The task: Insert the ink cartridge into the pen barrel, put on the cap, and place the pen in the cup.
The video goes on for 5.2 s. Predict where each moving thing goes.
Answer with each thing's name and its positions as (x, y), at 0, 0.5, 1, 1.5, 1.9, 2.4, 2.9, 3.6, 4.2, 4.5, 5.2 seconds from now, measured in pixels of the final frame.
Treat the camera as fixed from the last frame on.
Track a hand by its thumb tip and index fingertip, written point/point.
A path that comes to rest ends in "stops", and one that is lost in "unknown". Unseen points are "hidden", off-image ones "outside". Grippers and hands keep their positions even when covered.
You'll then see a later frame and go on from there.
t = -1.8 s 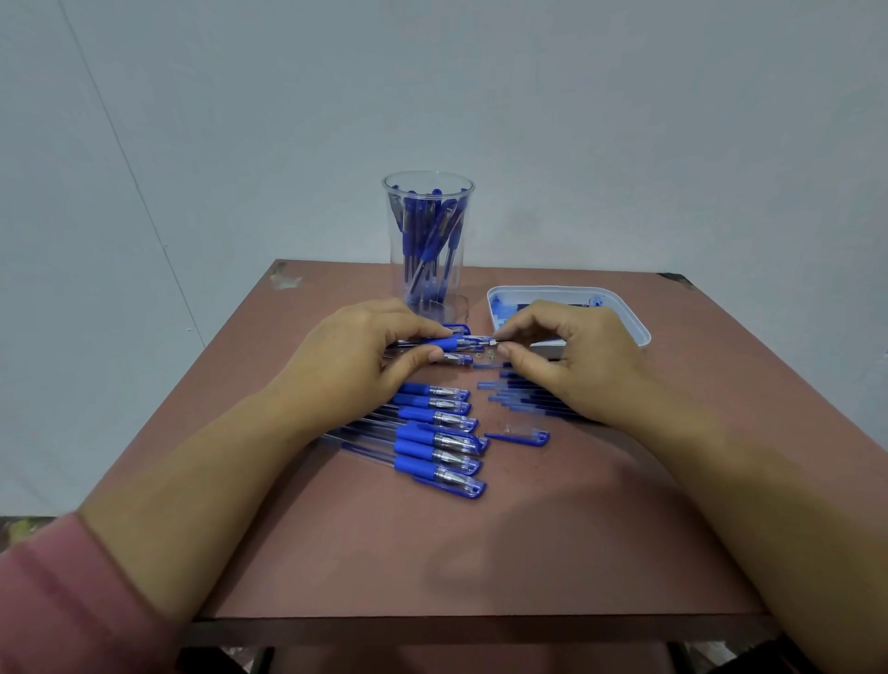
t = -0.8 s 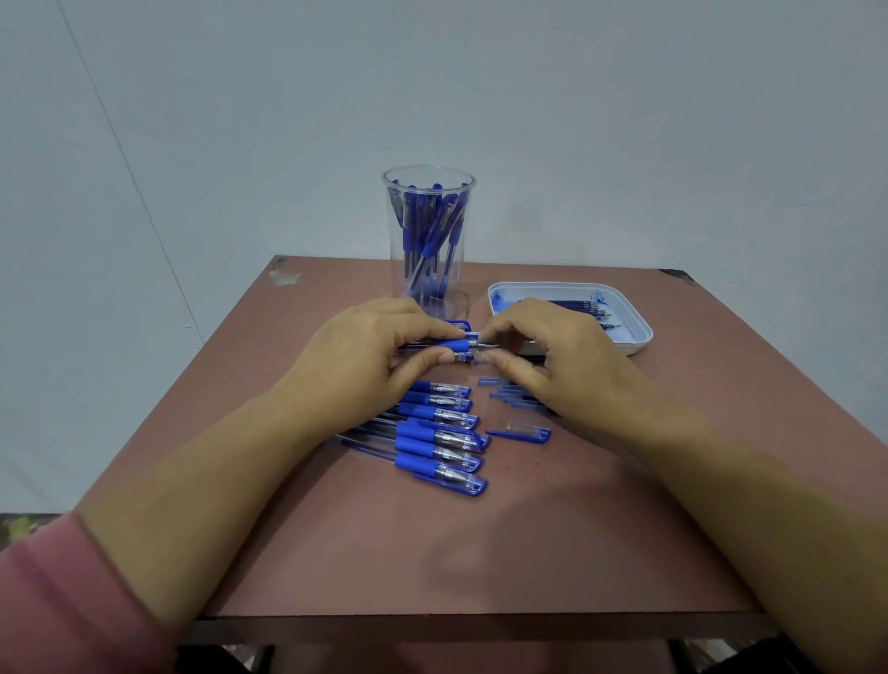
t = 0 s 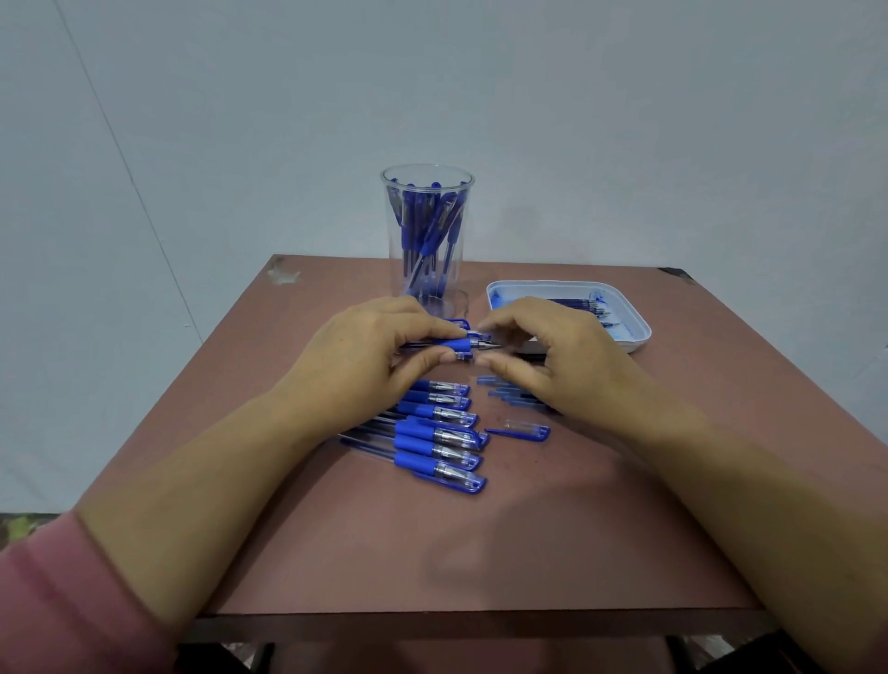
blue gel pen: (425, 345) (409, 336) (415, 340) (430, 352) (436, 344) (496, 296) (509, 115) hidden hidden hidden hidden
blue and clear pen cap: (520, 431) (518, 432) (505, 385) (493, 352) (498, 340) (554, 270) (582, 86) hidden hidden hidden hidden
silver pen tip: (483, 343) (464, 337) (470, 338) hidden hidden hidden hidden hidden hidden hidden hidden
blue gel pen: (428, 354) (428, 354) (428, 354) (428, 354) (428, 354) (428, 354) (428, 354) (428, 354) (395, 353) (412, 338) (429, 341)
blue and clear pen cap: (458, 355) (458, 355) (458, 355) (458, 355) (458, 355) (458, 355) (458, 355) (458, 355) (450, 353) (468, 340) (477, 341)
left hand: (455, 348)/(464, 324) (436, 337)/(445, 316) (437, 344)/(448, 321) (457, 352)/(465, 337) (465, 345)/(468, 319) (436, 445)/(437, 380) (436, 448)/(442, 379) (436, 445)/(441, 379) (438, 447)/(440, 378) (428, 366)/(428, 307) (459, 346)/(474, 327)
right hand: (479, 357)/(476, 332) (511, 423)/(515, 400) (506, 388)/(508, 377) (484, 360)/(481, 347) (482, 344)/(481, 337) (534, 278)/(535, 263) (569, 87)/(613, 67) (492, 224)/(469, 203) (438, 344)/(445, 337) (473, 326)/(472, 324) (483, 335)/(471, 339)

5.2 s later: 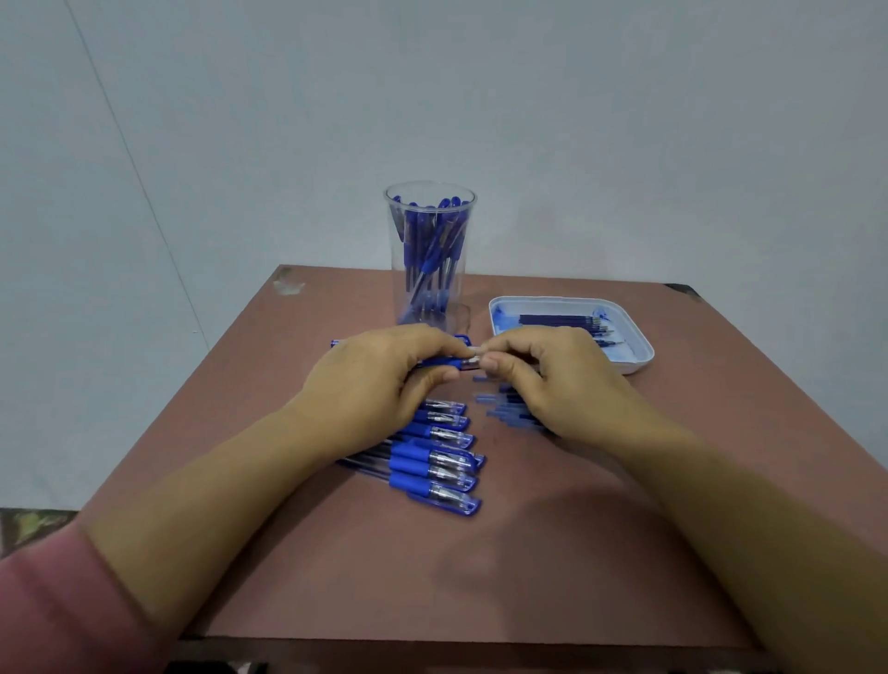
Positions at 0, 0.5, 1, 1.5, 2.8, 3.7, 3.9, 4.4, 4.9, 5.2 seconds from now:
blue gel pen: (426, 363) (428, 379) (400, 368) (419, 381) (417, 382) (414, 382) (416, 381) (401, 368) (412, 378) (409, 374)
blue and clear pen cap: (475, 363) (481, 375) (499, 399) (509, 444) stops
silver pen tip: hidden hidden (458, 366) (480, 377) (473, 379) (471, 378) (475, 379) (493, 415) (488, 427) (488, 427)
left hand: (457, 366)/(472, 347) (456, 377)/(481, 365) (441, 378)/(445, 351) (443, 384)/(463, 353) (447, 384)/(463, 359) (445, 386)/(461, 361) (442, 387)/(459, 362) (425, 373)/(441, 350) (437, 383)/(453, 359) (433, 382)/(452, 358)
right hand: (481, 356)/(469, 359) (489, 364)/(480, 374) (499, 409)/(494, 395) (498, 408)/(508, 394) (474, 379)/(473, 380) (472, 377)/(466, 375) (475, 387)/(474, 378) (497, 409)/(477, 412) (475, 377)/(481, 360) (502, 377)/(501, 373)

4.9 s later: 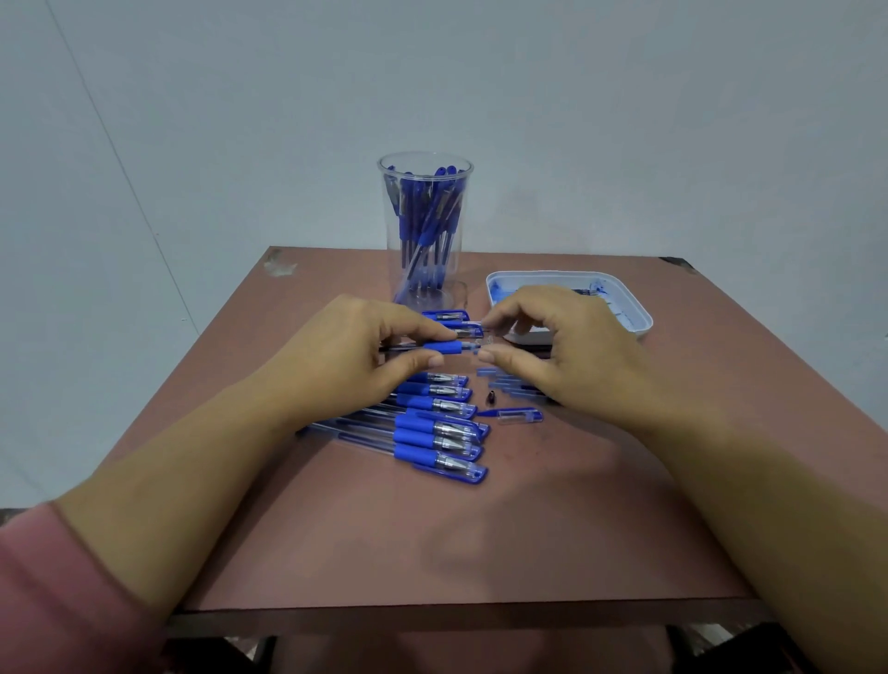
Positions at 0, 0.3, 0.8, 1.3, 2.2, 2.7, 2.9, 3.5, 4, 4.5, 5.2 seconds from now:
blue gel pen: (415, 347) (411, 344) (417, 349) (419, 348) (400, 334) (397, 332) (397, 331) (398, 327) (396, 326) (407, 336) (409, 334)
blue ink cartridge: (470, 347) (481, 343) (510, 350) (544, 350) hidden hidden hidden hidden hidden hidden hidden
blue ink cartridge: hidden hidden hidden hidden (565, 322) (559, 321) (562, 298) (521, 327) (506, 337) (507, 334) (461, 334)
left hand: (439, 356)/(454, 331) (434, 354)/(453, 330) (442, 359)/(459, 334) (442, 356)/(459, 332) (423, 345)/(439, 323) (417, 342)/(433, 320) (418, 341)/(434, 320) (422, 333)/(435, 310) (420, 332)/(433, 309) (431, 343)/(445, 323) (434, 341)/(448, 321)
right hand: (477, 347)/(483, 329) (504, 348)/(503, 342) (503, 352)/(497, 338) (500, 353)/(487, 340) (552, 312)/(540, 301) (550, 324)/(548, 324) (545, 290)/(543, 289) (506, 335)/(504, 325) (493, 347)/(488, 336) (507, 345)/(500, 326) (495, 343)/(487, 332)

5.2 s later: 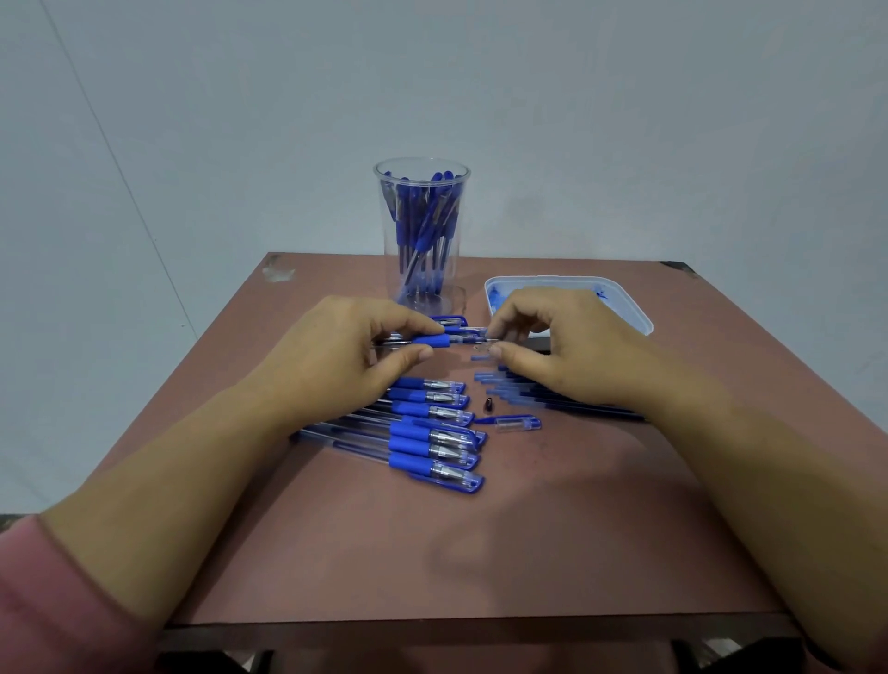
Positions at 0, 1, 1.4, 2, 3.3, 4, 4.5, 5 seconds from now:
blue gel pen: (405, 341) (405, 340) (408, 345) (409, 342) (402, 340) (408, 345) (417, 348) (468, 326)
blue and clear pen cap: (511, 421) (511, 421) (511, 421) (511, 421) (511, 421) (504, 345) (476, 346) (522, 303)
silver pen tip: (488, 404) (474, 337) (465, 342) (466, 341) (459, 338) (466, 343) hidden hidden
left hand: (430, 348)/(445, 327) (430, 346)/(446, 325) (435, 352)/(450, 329) (433, 350)/(450, 326) (427, 348)/(442, 325) (432, 352)/(446, 331) (433, 355)/(445, 332) (440, 358)/(426, 308)
right hand: (492, 349)/(484, 338) (484, 345)/(478, 332) (468, 352)/(465, 337) (468, 351)/(464, 334) (491, 379)/(487, 348) (489, 358)/(486, 343) (463, 352)/(458, 340) (507, 312)/(504, 301)

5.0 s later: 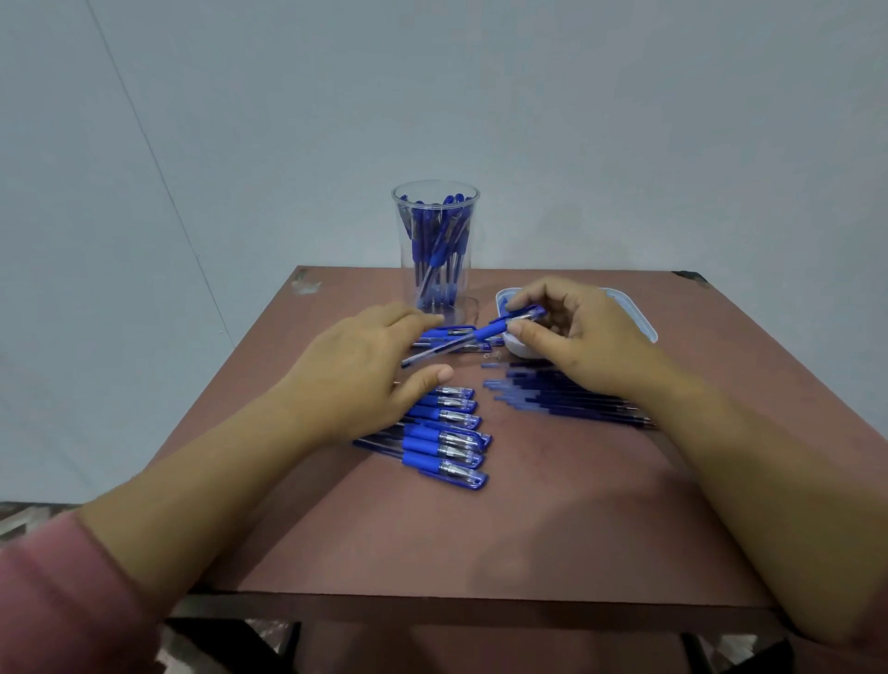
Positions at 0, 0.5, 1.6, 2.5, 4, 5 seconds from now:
blue gel pen: (475, 336) (490, 206) hidden hidden hidden hidden
blue and clear pen cap: (524, 315) (555, 177) hidden hidden hidden hidden
blue gel pen: hidden (415, 340) (415, 340) (428, 317) (431, 350) (425, 355)
blue and clear pen cap: hidden hidden hidden (482, 320) (486, 347) (503, 412)
left hand: (448, 365)/(437, 319) (444, 430)/(443, 375) (439, 419)/(441, 373) (436, 402)/(438, 357) (457, 353)/(483, 345) (443, 361)/(466, 338)
right hand: (511, 324)/(508, 314) (537, 184)/(540, 160) (479, 267)/(475, 260) (479, 314)/(475, 313) (493, 346)/(480, 343) (504, 422)/(499, 405)

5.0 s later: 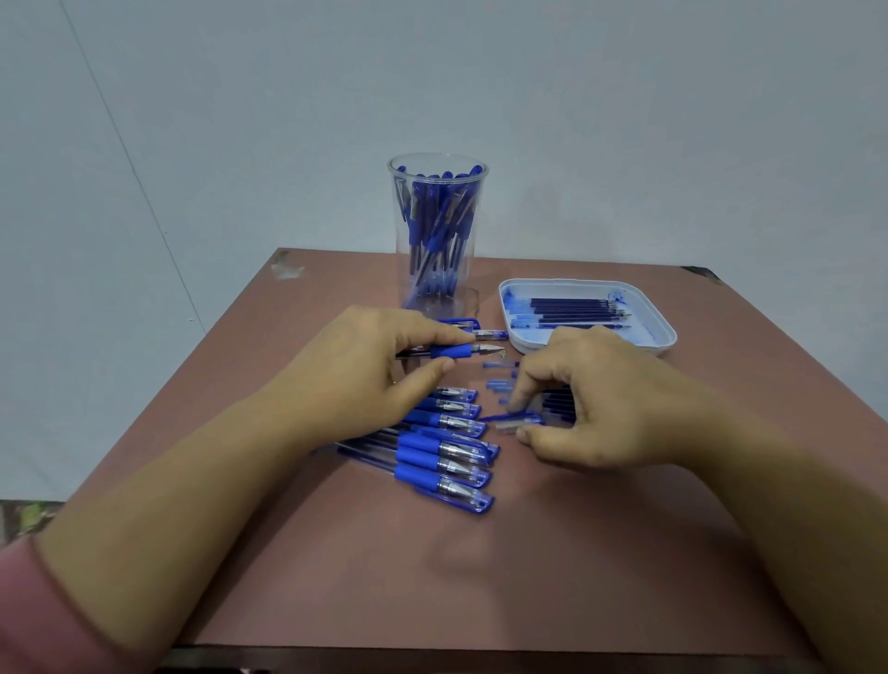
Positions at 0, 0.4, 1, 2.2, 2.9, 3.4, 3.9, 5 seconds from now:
blue gel pen: (426, 353) (427, 353) (429, 352) (424, 351) (414, 342) (414, 345) (422, 350) (407, 335)
silver pen tip: (488, 349) (488, 353) (485, 351) (484, 350) (520, 337) (488, 406) stops
blue ink cartridge: hidden hidden hidden hidden hidden hidden (481, 349) (551, 361)
left hand: (445, 360)/(471, 334) (457, 363)/(473, 332) (457, 361)/(477, 333) (450, 359)/(467, 330) (441, 350)/(457, 324) (440, 354)/(454, 326) (452, 358)/(468, 332) (432, 345)/(449, 322)
right hand: (515, 432)/(509, 412) (495, 354)/(494, 345) (488, 352)/(483, 348) (487, 358)/(489, 348) (510, 345)/(509, 337) (500, 399)/(475, 386) (494, 357)/(490, 349) (554, 360)/(548, 359)

